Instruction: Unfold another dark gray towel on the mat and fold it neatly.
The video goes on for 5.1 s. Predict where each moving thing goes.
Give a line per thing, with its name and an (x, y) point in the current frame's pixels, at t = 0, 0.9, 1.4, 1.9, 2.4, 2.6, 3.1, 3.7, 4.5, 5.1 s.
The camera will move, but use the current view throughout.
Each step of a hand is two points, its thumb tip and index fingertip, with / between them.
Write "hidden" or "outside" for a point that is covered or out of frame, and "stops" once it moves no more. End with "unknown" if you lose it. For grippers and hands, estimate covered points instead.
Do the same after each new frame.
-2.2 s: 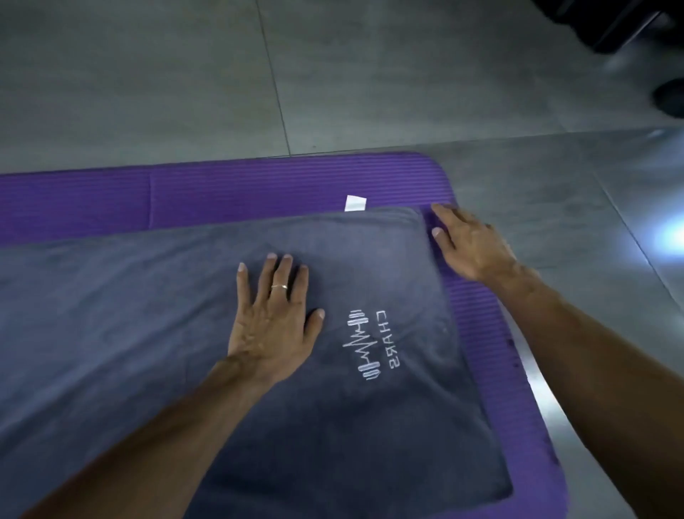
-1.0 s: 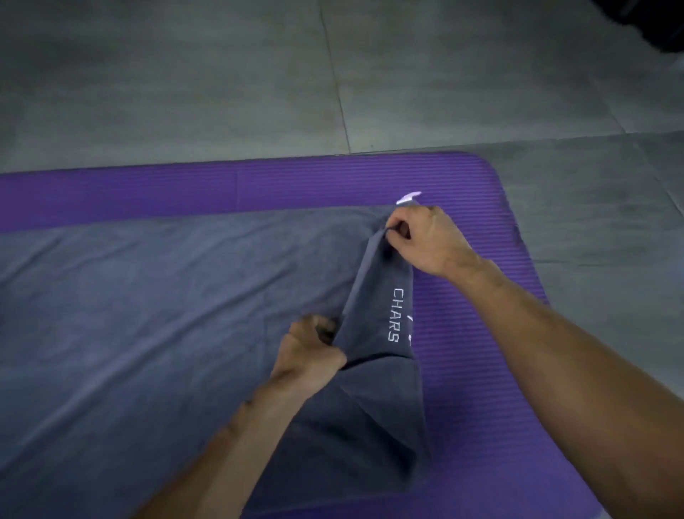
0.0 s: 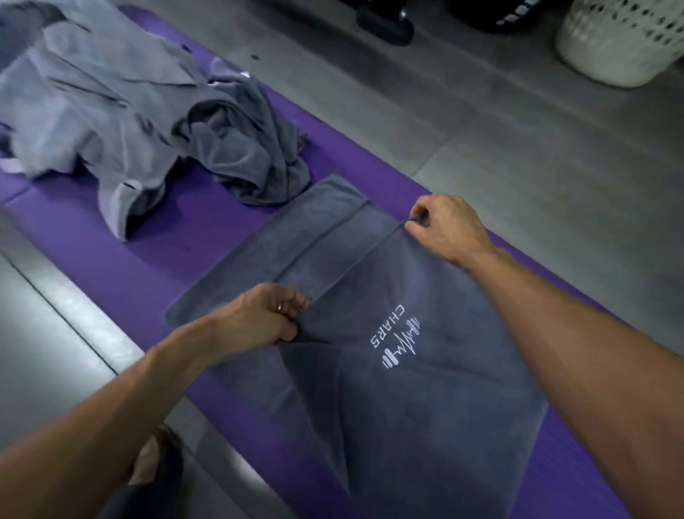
dark gray towel with white logo: (395, 369) (347, 320) (347, 313) (345, 320) (342, 325) (331, 332) (339, 325) (348, 319) (292, 294) (289, 298)
left hand: (288, 339)/(313, 322) (181, 295)/(195, 278) (278, 297)/(269, 260) (327, 300)/(310, 263) (388, 345)/(361, 296) (391, 346)/(376, 306) (478, 466)/(461, 405) (407, 388)/(402, 383) (219, 258)/(210, 262) (212, 268)/(200, 268)
right hand: (409, 224)/(411, 224) (309, 222)/(324, 194) (281, 249)/(279, 223) (340, 272)/(338, 248) (414, 332)/(410, 297) (466, 300)/(476, 276) (498, 323)/(507, 295) (502, 327)/(491, 322) (328, 174)/(333, 175) (323, 183)/(325, 182)

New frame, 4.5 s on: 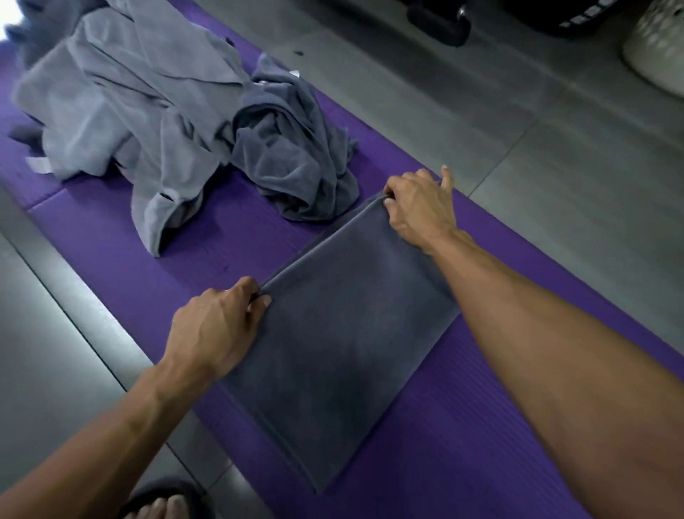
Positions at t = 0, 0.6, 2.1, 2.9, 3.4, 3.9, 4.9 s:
dark gray towel with white logo: (342, 332) (334, 332) (389, 317) (467, 388) (487, 424) (459, 408) (457, 400)
left hand: (266, 289)/(253, 291) (253, 294)/(240, 293) (408, 394)/(408, 347) (362, 413)/(356, 378) (387, 364)/(370, 372) (386, 336)/(377, 324) (430, 403)/(420, 342)
right hand: (388, 194)/(391, 194) (376, 200)/(376, 199) (527, 330)/(533, 337) (475, 496)/(494, 441) (571, 490)/(599, 514) (579, 414)/(573, 410) (475, 414)/(484, 374)

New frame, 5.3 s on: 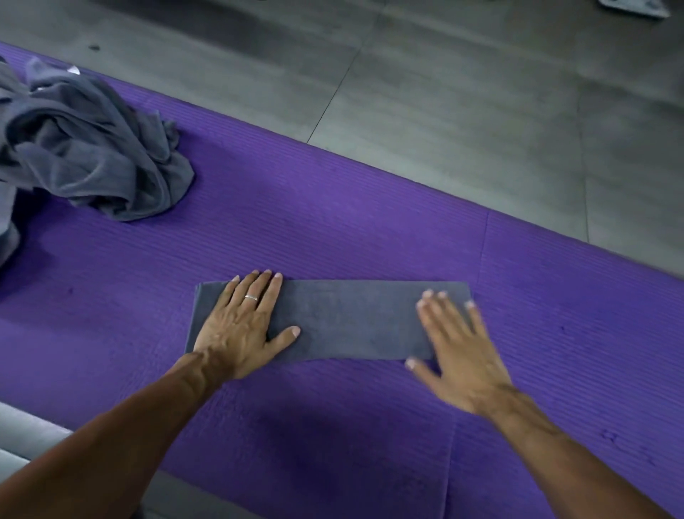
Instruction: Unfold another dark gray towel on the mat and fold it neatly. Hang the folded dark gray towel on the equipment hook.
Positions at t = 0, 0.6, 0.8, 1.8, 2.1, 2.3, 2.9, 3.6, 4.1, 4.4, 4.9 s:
dark gray towel with white logo: (337, 319) (374, 319) (369, 325) (415, 335) (417, 330) (418, 321) (409, 318) (409, 315) (413, 300) (377, 279) (395, 282)
left hand: (296, 327)/(272, 281) (287, 358)/(291, 318) (279, 356)/(279, 319) (397, 374)/(391, 348) (395, 368)/(382, 333) (396, 350)/(370, 295) (370, 395)/(416, 352) (402, 400)/(419, 352) (407, 357)/(412, 317) (367, 302)/(363, 270) (315, 346)/(300, 332)
right hand: (416, 350)/(431, 303) (335, 402)/(340, 327) (303, 448)/(289, 390) (431, 317)/(410, 317) (435, 300)/(436, 283) (438, 281)/(443, 272) (407, 309)/(393, 287) (430, 314)/(412, 285) (453, 353)/(434, 287) (399, 291)/(402, 267) (409, 304)/(441, 292)

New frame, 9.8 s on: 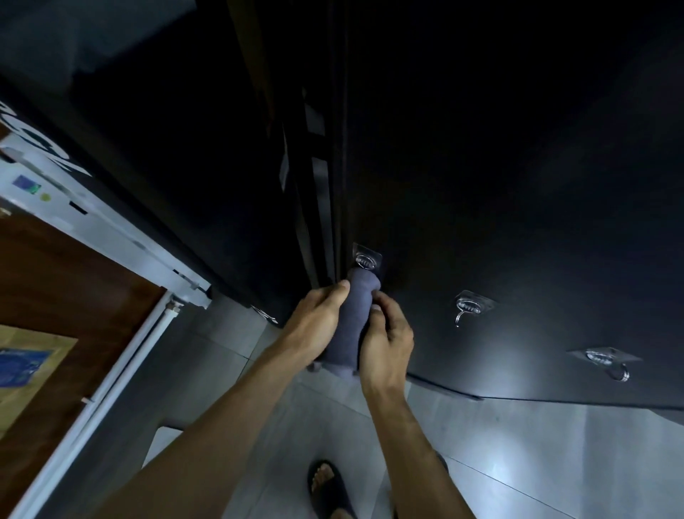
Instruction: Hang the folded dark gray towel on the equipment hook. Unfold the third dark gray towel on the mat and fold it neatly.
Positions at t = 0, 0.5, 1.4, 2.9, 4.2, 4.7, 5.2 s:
dark gray towel with white logo: (351, 321) (345, 316) (344, 372) hidden hidden hidden hidden
left hand: (348, 276)/(358, 296) (350, 293)/(359, 286) (324, 365)/(321, 356) unknown
right hand: (374, 304)/(365, 291) (359, 308)/(353, 294) (330, 317)/(331, 289) unknown

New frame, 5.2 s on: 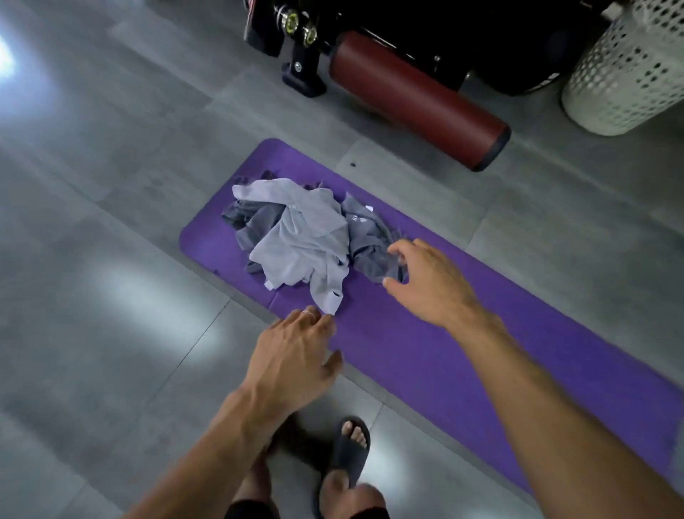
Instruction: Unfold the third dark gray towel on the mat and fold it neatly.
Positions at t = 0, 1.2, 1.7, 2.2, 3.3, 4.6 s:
dark gray towel with white logo: (374, 244) (438, 272) (454, 323) (468, 320) (473, 353) (414, 319)
left hand: (342, 350)/(332, 334) (416, 253)/(425, 246) (435, 334)/(449, 338) (443, 353)/(460, 342) (431, 315)/(432, 298) (374, 312)/(366, 300)
right hand: (384, 277)/(390, 250) (456, 271)/(468, 271) (478, 372)/(489, 354) (525, 328)/(526, 328) (470, 323)/(475, 314) (415, 252)/(425, 242)

